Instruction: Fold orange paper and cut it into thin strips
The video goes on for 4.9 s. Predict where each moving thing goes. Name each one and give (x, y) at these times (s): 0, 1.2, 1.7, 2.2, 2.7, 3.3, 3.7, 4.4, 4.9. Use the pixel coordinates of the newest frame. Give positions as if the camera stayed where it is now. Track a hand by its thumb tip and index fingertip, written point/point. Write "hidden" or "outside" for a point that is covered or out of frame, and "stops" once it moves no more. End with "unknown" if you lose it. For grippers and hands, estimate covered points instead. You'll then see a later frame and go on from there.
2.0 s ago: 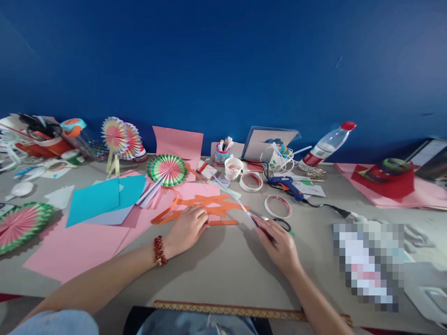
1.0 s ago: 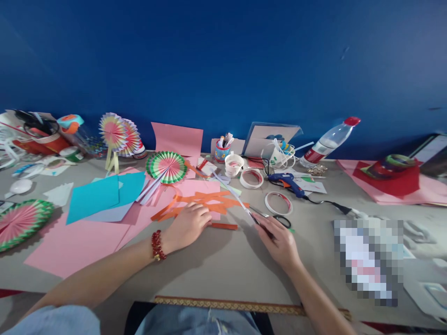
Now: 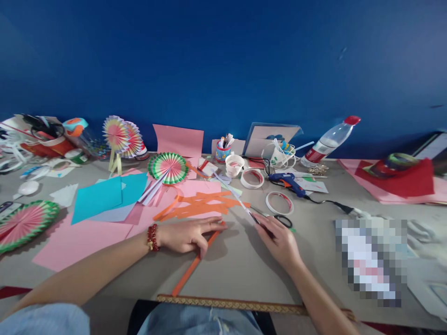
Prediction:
folded orange paper strip: (196, 263) (199, 232) stops
small craft knife: (251, 214) (241, 233) (249, 244) (246, 247) (244, 249) (242, 248) stops
left hand: (200, 242)/(202, 258) (213, 235)/(215, 236) (214, 235)/(214, 237) (221, 254)/(231, 234) (222, 273)/(232, 231) (224, 270)/(234, 235) (224, 271)/(234, 235) (216, 264)/(228, 229) unknown
right hand: (258, 226)/(251, 215) (251, 238)/(241, 230) (264, 253)/(251, 242) (261, 254)/(249, 244) (262, 259)/(250, 248) (263, 259)/(249, 250) (260, 259)/(248, 251) (260, 259)/(247, 251) (257, 261)/(244, 252)

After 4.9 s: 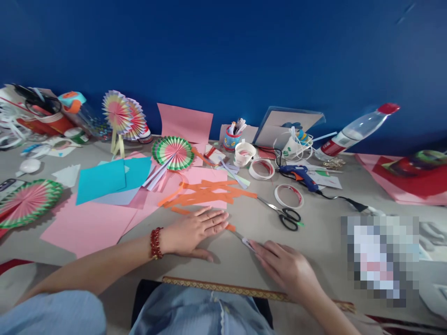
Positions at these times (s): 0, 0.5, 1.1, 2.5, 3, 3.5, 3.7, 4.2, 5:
small craft knife: (245, 241) (243, 240) (242, 241) (236, 236) (236, 235) (235, 237) (235, 236) (233, 237) (228, 234)
right hand: (262, 251)/(249, 241) (261, 252)/(249, 242) (261, 255)/(248, 243) (249, 246)/(241, 237) (252, 246)/(242, 238) (250, 247)/(240, 240) (250, 246)/(240, 239) (248, 245)/(238, 238) (241, 242)/(233, 236)

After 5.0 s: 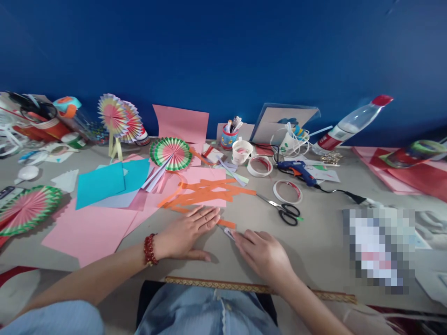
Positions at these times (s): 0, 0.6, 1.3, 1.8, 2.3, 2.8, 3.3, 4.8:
small craft knife: (228, 233) (227, 233) (226, 229) (224, 231) (222, 231) (220, 232) (222, 235) (213, 235)
right hand: (242, 240)/(234, 235) (240, 239)/(232, 235) (240, 232)/(231, 228) (238, 236)/(230, 232) (235, 238)/(227, 231) (234, 237)/(225, 232) (236, 239)/(226, 234) (226, 241)/(219, 236)

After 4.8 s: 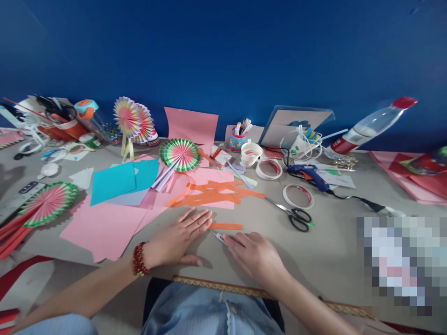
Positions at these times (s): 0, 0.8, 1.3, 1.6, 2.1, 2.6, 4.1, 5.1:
folded orange paper strip: (213, 226) (211, 227) (211, 227) (213, 223) (231, 224) (232, 223) (231, 224) (227, 216)
small craft knife: (221, 237) (219, 237) (216, 235) (224, 231) (241, 230) (241, 232) (236, 233) (228, 226)
left hand: (205, 266)/(215, 222) (201, 270)/(210, 221) (195, 266)/(201, 220) (210, 267)/(211, 217) (224, 270)/(230, 219) (222, 271)/(227, 220) (213, 268)/(221, 220) (205, 230)/(216, 208)
right hand: (234, 244)/(227, 238) (232, 243)/(224, 237) (228, 242)/(222, 236) (239, 236)/(231, 232) (257, 235)/(247, 231) (255, 238)/(245, 233) (249, 238)/(240, 234) unknown

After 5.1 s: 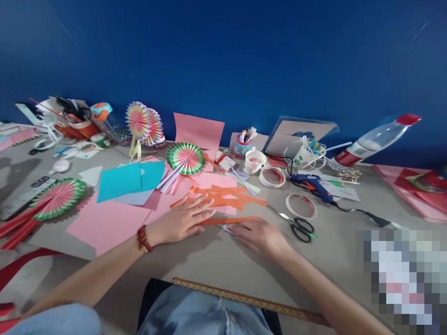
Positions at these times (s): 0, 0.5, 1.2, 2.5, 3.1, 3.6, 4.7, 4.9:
small craft knife: (230, 231) (226, 227) (220, 230) (218, 230) (216, 230) (215, 233) stops
left hand: (206, 234)/(219, 213) (209, 226)/(224, 222) (209, 227)/(224, 222) (204, 227)/(217, 221) (204, 224)/(217, 222) (204, 225)/(217, 222) (205, 229)/(219, 225) (204, 231)/(219, 224)

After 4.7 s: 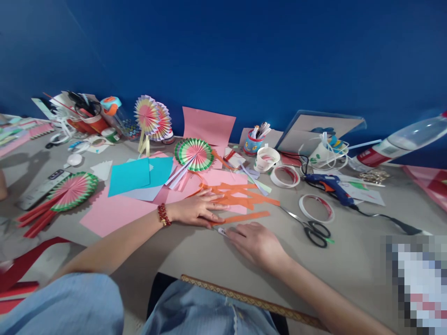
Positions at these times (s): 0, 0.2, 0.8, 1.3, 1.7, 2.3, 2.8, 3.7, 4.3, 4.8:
folded orange paper strip: (240, 218) (241, 218) (240, 218) (239, 217) (239, 218) (241, 217) (241, 221) (236, 219) (237, 220) (249, 225)
small craft knife: (222, 232) (223, 233) (224, 234) (223, 236) (222, 235) (222, 237) (220, 252) (278, 209) (276, 213) (264, 223)
left hand: (213, 228)/(228, 224) (212, 229)/(227, 224) (212, 229)/(226, 223) (211, 229)/(226, 223) (211, 223)/(225, 224) (211, 227)/(225, 224) (212, 225)/(225, 224) (215, 194)/(214, 196) (223, 215)/(223, 218) (264, 214)/(257, 213)
right hand: (235, 237)/(229, 235) (236, 237)/(229, 236) (239, 240)/(230, 236) (237, 242)/(229, 238) (234, 241)/(228, 238) (234, 243)/(228, 239) (239, 260)/(230, 250) (281, 216)/(274, 206) (280, 218)/(274, 215) (273, 229)/(264, 229)

